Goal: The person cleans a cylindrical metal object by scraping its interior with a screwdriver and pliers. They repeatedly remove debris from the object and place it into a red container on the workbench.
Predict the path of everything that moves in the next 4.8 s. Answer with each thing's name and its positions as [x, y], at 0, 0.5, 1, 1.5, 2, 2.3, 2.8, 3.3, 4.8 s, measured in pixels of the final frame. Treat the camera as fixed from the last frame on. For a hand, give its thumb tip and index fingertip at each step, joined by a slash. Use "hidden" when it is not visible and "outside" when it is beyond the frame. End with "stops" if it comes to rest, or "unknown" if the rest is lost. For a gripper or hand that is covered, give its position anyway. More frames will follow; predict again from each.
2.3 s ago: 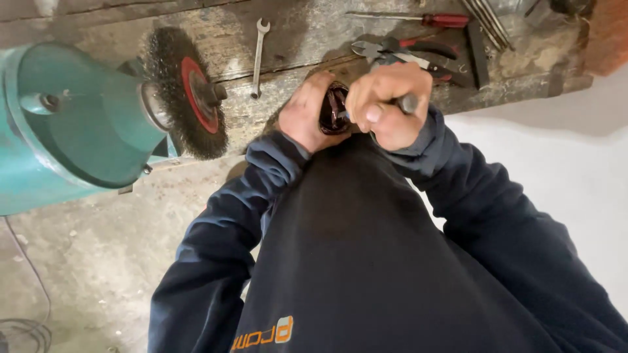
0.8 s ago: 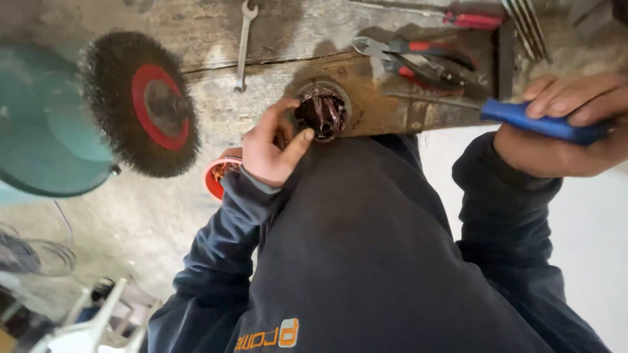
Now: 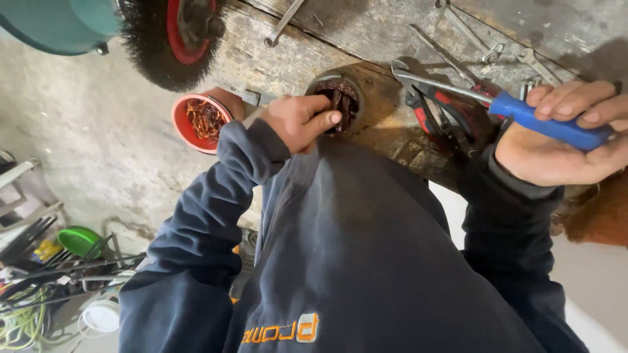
cylindrical metal stator with copper windings: [336, 102] [337, 103] [335, 95] [330, 97] [333, 98] [337, 99] [331, 92] [326, 91] [335, 92]
blue-handled screwdriver: [502, 105] [487, 108] [444, 114] [430, 105] [434, 95] [431, 88] stops
left hand: [340, 114]/[324, 125] [338, 114]/[323, 130] [337, 112]/[326, 108] [321, 119]/[323, 113] [321, 123]/[329, 117] [324, 127]/[325, 116] [318, 122]/[328, 109] [318, 131]/[329, 124] [323, 124]/[331, 122]
right hand: outside/[581, 123] [599, 155]/[562, 129] [480, 148]/[486, 142] [453, 137]/[468, 128] [456, 126]/[480, 115] [404, 129]/[425, 113] [334, 120]/[343, 104] [335, 114]/[334, 105] [344, 114]/[356, 101]

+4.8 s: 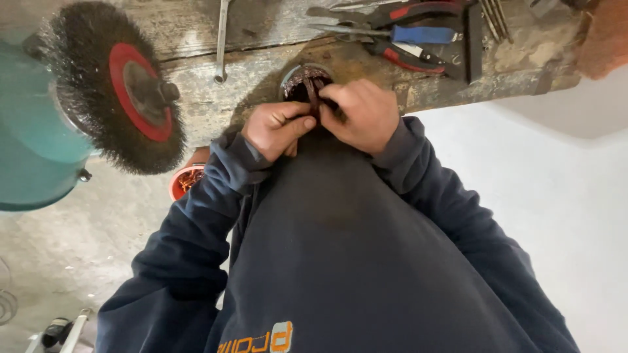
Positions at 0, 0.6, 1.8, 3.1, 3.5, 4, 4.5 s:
cylindrical metal stator with copper windings: [307, 90] [304, 92] [308, 86] [309, 83] [293, 88] [286, 85] [283, 97]
blue-handled screwdriver: [394, 34] [394, 34] [394, 34] [394, 34] [394, 34] [381, 36] [365, 39]
left hand: [312, 124]/[320, 118] [313, 125]/[318, 118] [320, 118]/[310, 109] [310, 105]/[299, 86] [295, 113]/[299, 97] [281, 117]/[284, 101] [283, 131]/[281, 61]
right hand: [326, 105]/[329, 89] [324, 106]/[329, 88] [324, 97]/[326, 75] [340, 129]/[318, 97] [334, 142]/[308, 107] [343, 127]/[342, 104] [375, 65]/[384, 30]

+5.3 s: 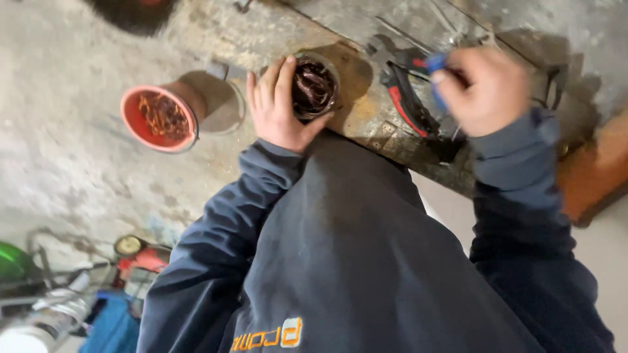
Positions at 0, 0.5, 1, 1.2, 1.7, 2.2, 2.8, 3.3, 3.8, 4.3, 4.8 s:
cylindrical metal stator with copper windings: [312, 86] [327, 99] [340, 99] [339, 97] [334, 96] [331, 97] [332, 96] [318, 93] [315, 97] [340, 93] [340, 100]
blue-handled screwdriver: [437, 69] [476, 31] outside stops
red and black cutting pliers: [403, 83] [403, 83] [427, 75] [431, 75] [420, 138] [382, 119] [375, 122] [351, 121] [361, 140] [358, 155] [345, 163]
left hand: [329, 115]/[294, 60] [334, 129]/[314, 64] [339, 136]/[341, 75] [341, 134]/[340, 74] [335, 130]/[337, 75] [332, 130]/[331, 74] [332, 131]/[332, 70] [331, 120]/[325, 49] [318, 123]/[329, 66] [331, 90]/[344, 63] [351, 60]/[346, 63]
right hand: [439, 78]/[447, 70] [452, 86]/[478, 55] [433, 99]/[449, 65] [438, 98]/[455, 64] [415, 170]/[405, 145] [417, 130]/[407, 84] [415, 120]/[416, 90] [378, 146]/[378, 120] [376, 174]/[377, 160] [356, 185]/[368, 153] [344, 191]/[347, 159]

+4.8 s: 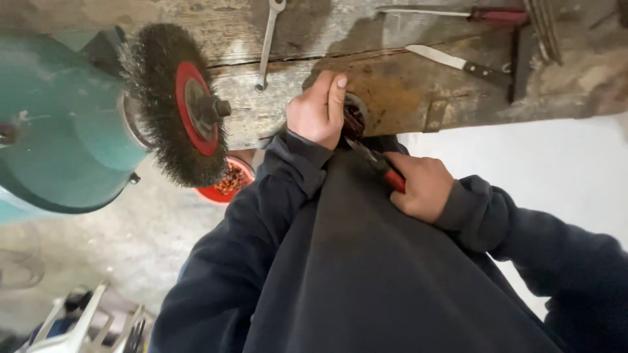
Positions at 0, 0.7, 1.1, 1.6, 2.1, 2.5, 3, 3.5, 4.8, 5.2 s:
cylindrical metal stator with copper windings: [348, 118] [350, 120] [347, 123] [350, 122] [350, 129] [343, 116] [350, 144] [351, 136] [375, 143] [373, 132]
red and black cutting pliers: [383, 168] [382, 166] [378, 166] [381, 170] [393, 174] [401, 174] [378, 182] [374, 182] [385, 191] [397, 175]
left hand: [340, 77]/[338, 78] [344, 77]/[341, 79] [344, 76]/[342, 70] [341, 73]/[340, 67] [344, 87]/[341, 82] [347, 82]/[345, 73] [353, 103]/[351, 98] [354, 93]/[354, 85] [377, 101]/[378, 95] [377, 88]/[375, 87]
right hand: [395, 194]/[384, 159] [388, 189]/[377, 149] [393, 183]/[395, 141] [389, 179]/[404, 150] [407, 201]/[404, 174] [413, 195]/[393, 173] [382, 199]/[369, 192] [377, 207]/[370, 170] [377, 208]/[363, 196] [391, 195]/[409, 149]

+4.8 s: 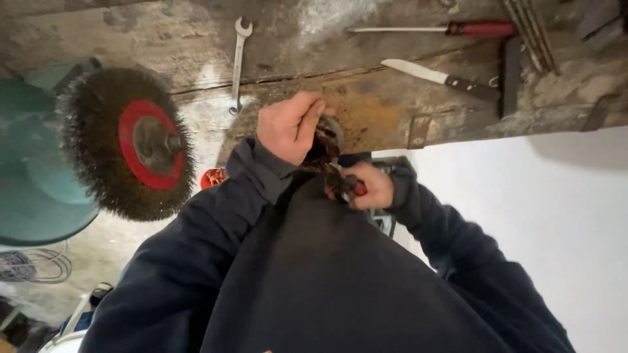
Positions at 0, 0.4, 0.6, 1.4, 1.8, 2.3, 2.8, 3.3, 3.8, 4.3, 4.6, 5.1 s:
cylindrical metal stator with copper windings: [324, 142] [326, 132] [325, 132] [323, 135] [326, 135] [330, 124] [326, 130] [330, 120] [335, 122] [370, 117] [368, 117] [343, 114]
red and black cutting pliers: [350, 186] [357, 170] [357, 174] [347, 179] [345, 188] [339, 186] [375, 193] [407, 91] [398, 98] [455, 62] [455, 62] [407, 71]
left hand: [321, 103]/[322, 98] [322, 92]/[322, 90] [321, 92]/[320, 86] [312, 103]/[317, 88] [315, 100]/[320, 95] [324, 87]/[326, 82] [311, 95]/[320, 89] [334, 136]/[295, 102] [357, 124]/[302, 99] [388, 152]/[376, 90] [378, 133]/[364, 91] [374, 143]/[315, 103]
right hand: [351, 203]/[337, 192] [361, 190]/[372, 145] [366, 182]/[379, 150] [352, 194]/[350, 158] [343, 201]/[330, 177] [345, 211]/[329, 185] [393, 218]/[354, 182] [417, 106]/[408, 72] [410, 106]/[390, 70] [383, 140]/[349, 79] [373, 138]/[349, 83] [408, 104]/[414, 38]

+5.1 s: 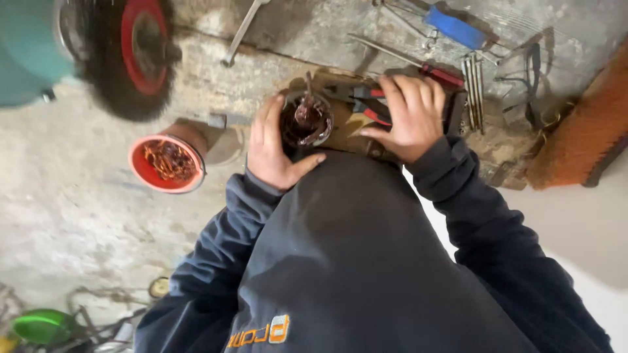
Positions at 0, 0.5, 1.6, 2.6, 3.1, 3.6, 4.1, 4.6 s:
cylindrical metal stator with copper windings: [306, 120] [306, 118] [309, 120] [325, 132] [329, 143] [324, 140] [332, 148] [334, 150]
red and black cutting pliers: [370, 102] [441, 96] [366, 142] [337, 177] [342, 188] [334, 185] [346, 191] [338, 193]
left hand: [325, 157]/[283, 99] [308, 146]/[299, 74] [319, 143]/[296, 91] [336, 86]/[330, 81] [346, 107]/[341, 105] [344, 105]/[337, 102] [354, 108]/[344, 106] [352, 115]/[347, 110]
right hand: [360, 134]/[381, 79] [430, 140]/[411, 116] [387, 159]/[385, 133] [341, 209]/[346, 182] [335, 208]/[332, 173] [325, 205]/[312, 180] [342, 212]/[362, 174] [334, 216]/[327, 185]

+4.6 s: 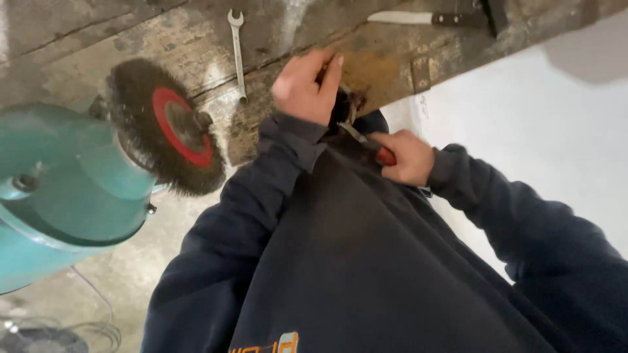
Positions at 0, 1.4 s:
cylindrical metal stator with copper windings: [341, 106] [353, 100]
left hand: [340, 58]/[333, 56] [352, 53]/[343, 58]

